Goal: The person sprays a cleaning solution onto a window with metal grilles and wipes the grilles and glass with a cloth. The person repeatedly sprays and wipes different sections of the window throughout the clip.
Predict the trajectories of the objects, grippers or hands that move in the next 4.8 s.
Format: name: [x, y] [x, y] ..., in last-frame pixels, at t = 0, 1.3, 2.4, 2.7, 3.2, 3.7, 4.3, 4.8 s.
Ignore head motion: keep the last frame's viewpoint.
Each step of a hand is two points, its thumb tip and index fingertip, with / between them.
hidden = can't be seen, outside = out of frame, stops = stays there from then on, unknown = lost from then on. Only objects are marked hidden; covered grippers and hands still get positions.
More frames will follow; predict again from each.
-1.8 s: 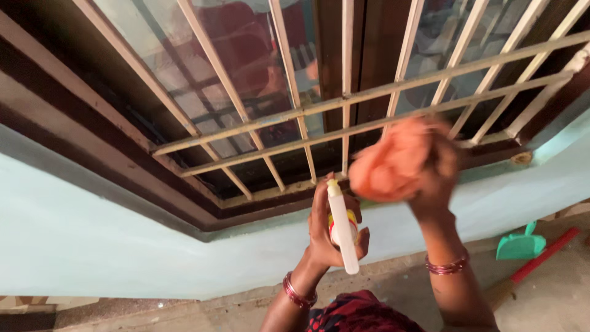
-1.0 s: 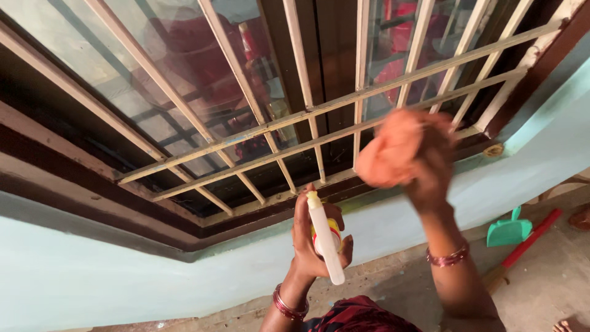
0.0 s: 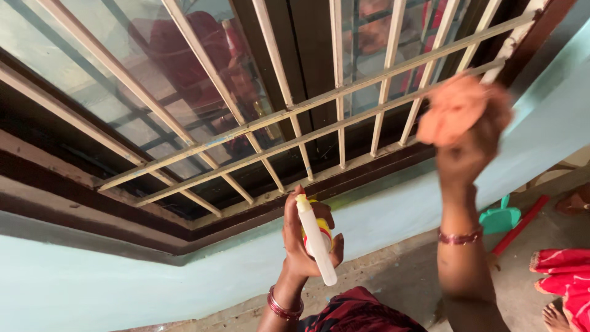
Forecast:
orange cleaning cloth: [459, 111] [488, 71] [428, 133] [415, 158] [400, 155] [368, 159] [329, 164] [327, 159]
spray bottle of yellow cleaner: [316, 236] [320, 240] [319, 234] [318, 229] [313, 229] [322, 228] [321, 244] [314, 250]
left hand: [339, 234]/[297, 188] [341, 238]/[302, 189] [345, 230]/[294, 190] [346, 224]/[285, 188] [339, 213]/[319, 193] [349, 221]/[286, 187] [350, 232]/[341, 225] [339, 234]/[288, 211]
right hand: [437, 123]/[437, 109] [481, 92]/[490, 64] [423, 141]/[421, 126] [415, 176]/[413, 156] [398, 173]/[397, 162] [363, 170]/[361, 160] [320, 180]/[323, 168] [326, 172]/[328, 165]

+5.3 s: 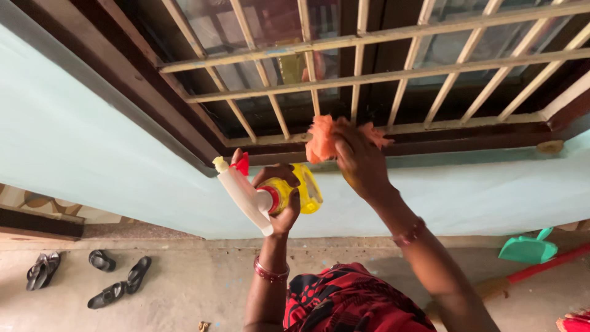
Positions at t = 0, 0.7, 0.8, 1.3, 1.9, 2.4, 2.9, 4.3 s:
orange cleaning cloth: [336, 138] [301, 152] [301, 148] [312, 154] [304, 149] [271, 139] [256, 154] [325, 141]
spray bottle of yellow cleaner: [272, 195] [241, 200] [239, 204] [237, 207] [216, 208] [207, 213] [211, 216] [219, 210]
left hand: [301, 183]/[262, 153] [273, 195]/[263, 183] [268, 203]/[259, 183] [267, 208]/[258, 191] [243, 202]/[201, 168] [233, 208]/[215, 188] [238, 214]/[225, 199] [249, 205]/[230, 187]
right hand: [339, 149]/[338, 141] [301, 169]/[294, 157] [299, 155]/[296, 144] [311, 178]/[301, 154] [302, 165]/[297, 160] [266, 148]/[260, 132] [264, 173]/[254, 165] [322, 150]/[317, 141]

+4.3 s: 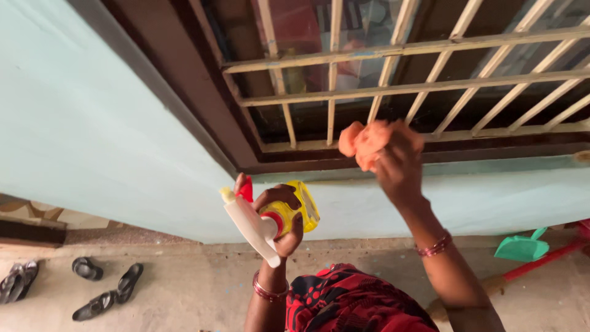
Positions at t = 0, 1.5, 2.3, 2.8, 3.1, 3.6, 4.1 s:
orange cleaning cloth: [376, 143] [468, 99] [487, 125] [530, 103] [549, 123] [543, 114] outside
spray bottle of yellow cleaner: [275, 217] [343, 216] [327, 216] [391, 205] [450, 191] [466, 169] [469, 174]
left hand: [306, 211]/[287, 192] [366, 218]/[333, 172] [358, 217]/[333, 176] [423, 209]/[399, 159] [479, 197]/[447, 133] [482, 180]/[455, 120] [486, 180]/[457, 120]
right hand: [371, 151]/[369, 143] [465, 107]/[462, 96] [479, 145]/[481, 117] [520, 127]/[529, 92] [535, 136]/[531, 122] [526, 133]/[537, 117] outside

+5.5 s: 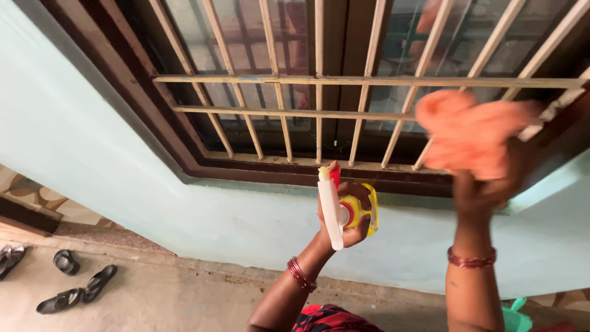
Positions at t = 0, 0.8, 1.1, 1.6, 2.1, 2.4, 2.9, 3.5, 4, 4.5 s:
orange cleaning cloth: [472, 131] [343, 114] [346, 113] [348, 152] [339, 62] [333, 104] [279, 60] [272, 111] [221, 66] [204, 97]
spray bottle of yellow cleaner: [344, 209] [366, 186] [371, 174] [409, 171] [407, 171] [403, 171] [402, 170] [403, 177] [398, 175] [398, 180]
left hand: [370, 213]/[335, 168] [385, 196]/[357, 142] [391, 183]/[352, 131] [367, 187]/[345, 152] [354, 100]/[349, 62] [327, 137]/[337, 116] [311, 89]/[285, 58] [277, 124]/[273, 108] [252, 78]/[233, 55] [222, 112]/[197, 96]
right hand: [447, 140]/[457, 129] [369, 156]/[359, 121] [376, 220]/[365, 155] [380, 199]/[399, 154] [372, 198]/[412, 160] [369, 199]/[414, 161] [363, 197]/[402, 164] [366, 197]/[404, 168] [362, 194]/[404, 167] [360, 191]/[405, 168]

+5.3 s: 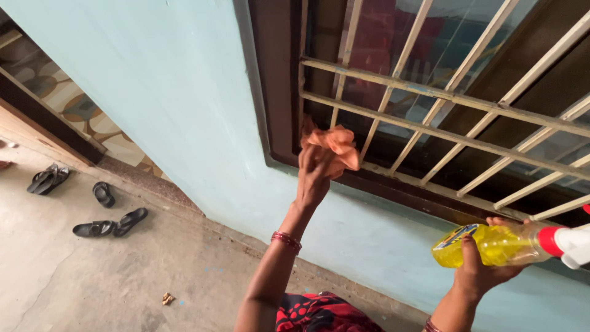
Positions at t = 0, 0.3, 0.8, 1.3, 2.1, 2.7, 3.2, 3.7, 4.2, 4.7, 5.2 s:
orange cleaning cloth: [332, 148] [334, 113] [335, 134] [378, 128] [419, 146] [426, 188] [453, 169] [480, 188] [470, 183] [549, 186] [516, 217]
spray bottle of yellow cleaner: [521, 244] [518, 243] [514, 243] [516, 246] [524, 240] [543, 247] [565, 256] [589, 263] outside [583, 269] outside
left hand: [338, 159]/[336, 145] [338, 126]/[324, 104] [341, 146]/[336, 134] [377, 137]/[378, 124] [412, 161]/[418, 144] [425, 179]/[432, 160] [447, 173]/[466, 154] [477, 194]/[488, 164] [471, 193]/[473, 171] [531, 190]/[546, 174] [498, 218]/[513, 192]
right hand: [472, 233]/[531, 225] [471, 231]/[536, 224] [466, 233]/[526, 227] [464, 234]/[523, 231] [468, 237]/[522, 227] [485, 243]/[539, 230] [500, 246]/[560, 241] [524, 251]/[587, 251] [527, 256]/[588, 252] [519, 260]/[581, 254] [539, 256]/outside

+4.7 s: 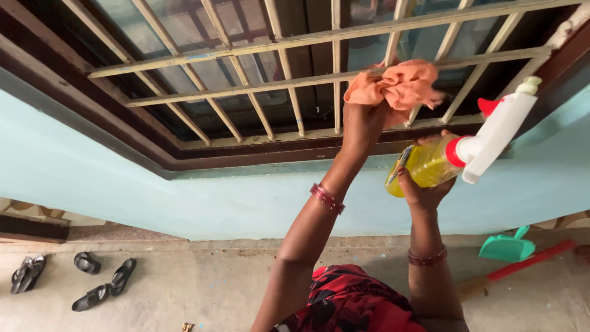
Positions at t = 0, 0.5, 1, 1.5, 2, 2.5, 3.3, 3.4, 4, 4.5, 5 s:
orange cleaning cloth: [395, 89] [385, 130] [432, 95] [436, 119] [443, 119] [517, 52] outside outside [487, 124] [363, 152] [283, 157]
spray bottle of yellow cleaner: [452, 151] [455, 128] [491, 131] [488, 133] [483, 139] [484, 144] [488, 176] [495, 182] [511, 185] [514, 175] [451, 149]
left hand: [384, 99]/[386, 80] [373, 138]/[372, 109] [425, 104]/[421, 69] [425, 136]/[424, 96] [449, 126]/[448, 105] [486, 88]/[524, 43] [553, 74]/outside [566, 68]/outside [455, 152]/[492, 143] [355, 169]/[376, 154] [322, 188]/[284, 149]
right hand: [401, 168]/[448, 138] [416, 157]/[450, 119] [442, 163]/[474, 129] [443, 164]/[476, 127] [437, 165]/[472, 133] [438, 169]/[474, 135] [434, 182]/[486, 153] [439, 183]/[491, 155] [451, 184]/[504, 157] [450, 181]/[505, 151] [400, 170]/[441, 129]

